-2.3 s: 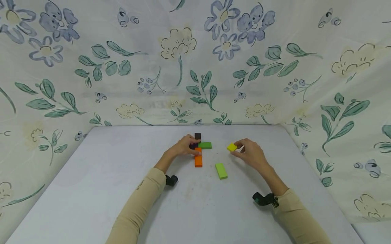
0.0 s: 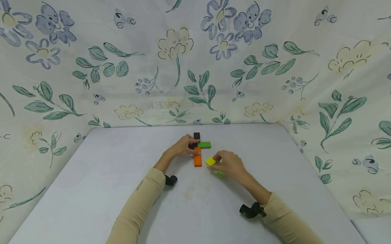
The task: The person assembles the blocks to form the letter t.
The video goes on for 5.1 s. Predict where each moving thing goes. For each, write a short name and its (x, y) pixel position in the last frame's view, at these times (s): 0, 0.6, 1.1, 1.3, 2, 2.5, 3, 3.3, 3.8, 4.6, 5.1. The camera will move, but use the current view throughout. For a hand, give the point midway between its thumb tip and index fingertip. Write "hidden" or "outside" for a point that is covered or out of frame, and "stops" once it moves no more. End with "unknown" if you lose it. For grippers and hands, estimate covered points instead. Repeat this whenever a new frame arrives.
yellow square block: (210, 162) (205, 167) (203, 171) stops
right hand: (208, 165) (203, 170) (200, 173) (199, 174) (199, 173) (199, 172) (199, 173) (198, 173) (200, 171) (208, 166) (212, 166)

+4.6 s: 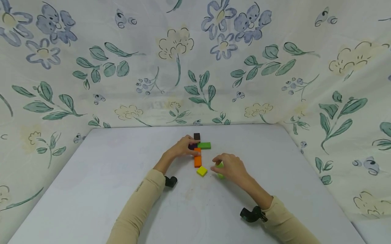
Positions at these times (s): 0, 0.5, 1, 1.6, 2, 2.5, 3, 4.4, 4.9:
right hand: (208, 166) (212, 167) (215, 168) stops

